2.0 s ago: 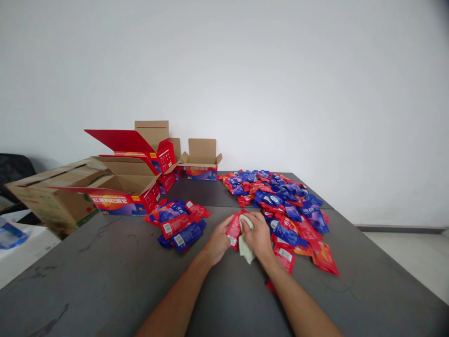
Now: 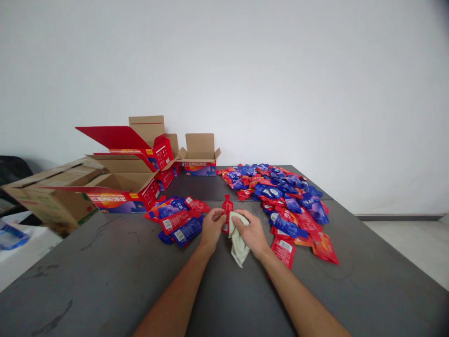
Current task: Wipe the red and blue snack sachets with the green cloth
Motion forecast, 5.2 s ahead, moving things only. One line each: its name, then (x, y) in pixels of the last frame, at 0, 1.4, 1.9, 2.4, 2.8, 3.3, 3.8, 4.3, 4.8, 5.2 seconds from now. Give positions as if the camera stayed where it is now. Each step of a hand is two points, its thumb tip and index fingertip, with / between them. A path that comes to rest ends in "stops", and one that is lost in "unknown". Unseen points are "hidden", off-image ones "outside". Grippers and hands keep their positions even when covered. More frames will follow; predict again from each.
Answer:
pale green cloth: (239, 243) (239, 252) (247, 244) (249, 250) (244, 248) (242, 249) (241, 247) (245, 239) (240, 245) (237, 243)
red snack sachet: (235, 225) (235, 225) (235, 225) (238, 218) (235, 215) (234, 213) (236, 213) (235, 224) (230, 213) (229, 213)
left hand: (227, 215)/(224, 210) (233, 229)/(232, 206) (214, 218)/(216, 205) (236, 225)/(236, 226) (230, 219)/(233, 216) (234, 228)/(235, 207) (232, 231)/(235, 209) (234, 233)/(238, 212) (227, 222)/(226, 205) (227, 217)/(228, 208)
right hand: (234, 217)/(232, 213) (231, 226)/(224, 221) (244, 218)/(243, 215) (244, 224)/(244, 222) (239, 221)/(237, 219) (236, 223)/(233, 220) (235, 223)/(230, 218) (243, 216)/(239, 210) (237, 219)/(234, 213) (236, 219)/(234, 213)

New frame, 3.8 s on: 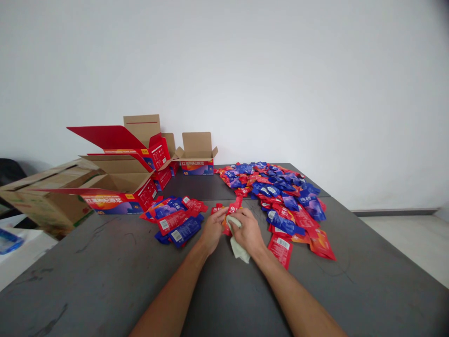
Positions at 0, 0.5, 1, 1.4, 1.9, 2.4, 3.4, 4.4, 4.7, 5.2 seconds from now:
pale green cloth: (239, 246) (242, 238) (237, 243) (234, 242) (234, 247) (241, 238) (239, 251) (256, 243) (285, 252) (278, 253)
red snack sachet: (232, 212) (232, 223) (226, 213) (226, 212) (230, 207) (232, 221) (217, 211) (203, 213) stops
red snack sachet: (280, 250) (280, 250) (280, 250) (280, 250) (280, 250) (280, 250) (280, 250) (280, 250) (280, 250) (283, 266)
blue snack sachet: (283, 224) (283, 224) (283, 224) (283, 224) (283, 224) (283, 224) (283, 224) (283, 224) (278, 221) (269, 217)
red and orange snack sachet: (321, 244) (321, 244) (321, 244) (321, 244) (321, 244) (321, 244) (321, 244) (321, 244) (321, 244) (307, 241)
left hand: (229, 230)/(232, 208) (231, 232)/(235, 210) (224, 221)/(223, 204) (225, 216)/(225, 207) (226, 212)/(227, 206) (232, 218)/(236, 212) (222, 224)/(228, 216) (242, 232)/(246, 217) (285, 274)/(279, 233) (291, 259)/(288, 234)
right hand: (232, 222)/(227, 217) (240, 214)/(236, 209) (234, 218)/(231, 212) (233, 218)/(231, 212) (229, 222)/(225, 215) (241, 213)/(238, 208) (233, 224)/(228, 223) (253, 216)/(251, 214) (281, 222)/(281, 224) unknown

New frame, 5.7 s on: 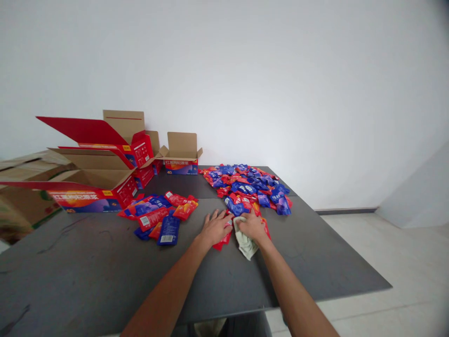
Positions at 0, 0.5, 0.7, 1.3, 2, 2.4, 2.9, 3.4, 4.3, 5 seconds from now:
pale green cloth: (245, 242) (234, 237) (224, 234) (210, 233) (214, 231) (215, 228) (214, 230) (211, 235) (209, 239) (219, 236)
red snack sachet: (223, 238) (211, 218) (208, 215) (201, 202) (206, 211) (205, 207) (202, 207) (203, 205) (205, 202) (194, 203)
blue snack sachet: (235, 207) (220, 205) (210, 199) stops
red and orange snack sachet: (264, 227) (255, 225) stops
left hand: (231, 227)/(233, 215) (213, 220)/(206, 217) (210, 219)/(207, 218) (207, 219)/(206, 197) (212, 224)/(215, 202) (209, 218)/(210, 198) (206, 213)/(201, 199) unknown
right hand: (239, 221)/(240, 220) (230, 217)/(229, 214) (222, 213)/(221, 212) (209, 215)/(204, 211) (215, 212)/(209, 207) (217, 208)/(214, 204) (215, 209)/(214, 204) (209, 214)/(205, 209) (205, 219)/(199, 217) (218, 214)/(215, 210)

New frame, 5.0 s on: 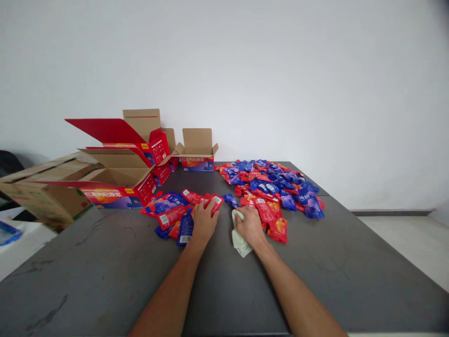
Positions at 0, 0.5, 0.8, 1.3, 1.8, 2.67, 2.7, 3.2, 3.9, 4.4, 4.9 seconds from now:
pale green cloth: (240, 240) (241, 243) (241, 247) (237, 230) (239, 235) (241, 234) (239, 235) (235, 239) (234, 242) (242, 230) (237, 249)
red snack sachet: (213, 205) (207, 214) (207, 214) (207, 214) (207, 214) (207, 214) (207, 214) (207, 214) (207, 214) (207, 214) hidden
blue snack sachet: (230, 200) (230, 203) (225, 206) (225, 208) (230, 208) (231, 215) (229, 213) (225, 203) (231, 203) (235, 216) (225, 201)
left hand: (216, 211)/(214, 198) (221, 218)/(229, 204) (225, 225)/(235, 209) (224, 204)/(225, 206) (232, 225)/(234, 200) (229, 227)/(237, 204) (228, 226)/(235, 202) (226, 212)/(221, 197) (226, 208)/(227, 200) (236, 215)/(239, 204) (227, 212)/(228, 199)
right hand: (238, 215)/(234, 211) (236, 220)/(231, 217) (235, 222)/(228, 219) (240, 209)/(236, 203) (237, 212)/(233, 207) (241, 210)/(237, 204) (239, 211)/(235, 206) (234, 214)/(232, 209) (229, 218)/(225, 211) (245, 207)/(241, 202) (232, 222)/(227, 220)

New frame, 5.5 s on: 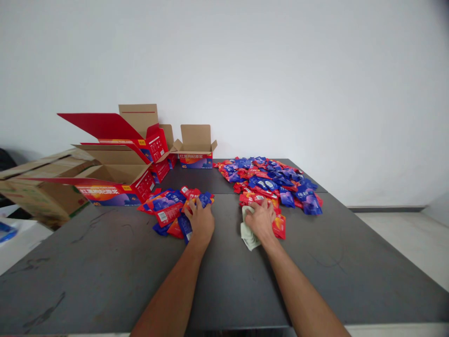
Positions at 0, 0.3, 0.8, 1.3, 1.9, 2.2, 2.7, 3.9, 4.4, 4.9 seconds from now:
pale green cloth: (248, 233) (246, 239) (235, 244) (234, 239) (234, 236) (237, 231) (235, 244) (242, 226) (234, 242) (238, 240)
blue snack sachet: (203, 200) (210, 200) (215, 206) (215, 206) (215, 206) (215, 206) (215, 206) (215, 206) hidden hidden
red snack sachet: (261, 203) (248, 201) (231, 203) (222, 204) (224, 217) (227, 221) (226, 209) (232, 215) (227, 212) (218, 201)
left hand: (207, 213)/(210, 205) (223, 211)/(226, 203) (228, 202)/(234, 205) (214, 197)/(224, 201) (226, 202)/(231, 204) (231, 205)/(236, 205) (224, 203)/(230, 200) (234, 211)/(237, 200) (228, 208)/(228, 196) (222, 210)/(224, 197)
right hand: (248, 212)/(248, 206) (243, 217)/(241, 212) (230, 219)/(223, 214) (226, 222)/(221, 220) (228, 213)/(226, 209) (235, 208)/(232, 203) (226, 221)/(220, 218) (241, 204)/(239, 200) (224, 219)/(219, 215) (232, 215)/(228, 211)

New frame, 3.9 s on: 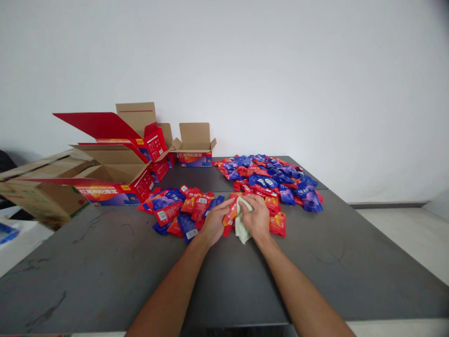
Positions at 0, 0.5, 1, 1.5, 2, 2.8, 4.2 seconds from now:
pale green cloth: (242, 225) (234, 240) (237, 238) (241, 237) (241, 237) (239, 234) (239, 227)
red snack sachet: (231, 213) (225, 210) (217, 200) (208, 203) (200, 208) stops
left hand: (233, 210)/(236, 198) (227, 206)/(228, 194) (221, 208)/(223, 196) (218, 211)/(220, 206) (223, 211)/(226, 200) (230, 221)/(232, 213) (227, 209)/(228, 194)
right hand: (241, 203)/(238, 198) (224, 218)/(219, 214) (232, 213)/(227, 210) (238, 212)/(234, 207) (239, 212)/(234, 208) (235, 210)/(231, 206) (240, 205)/(236, 199)

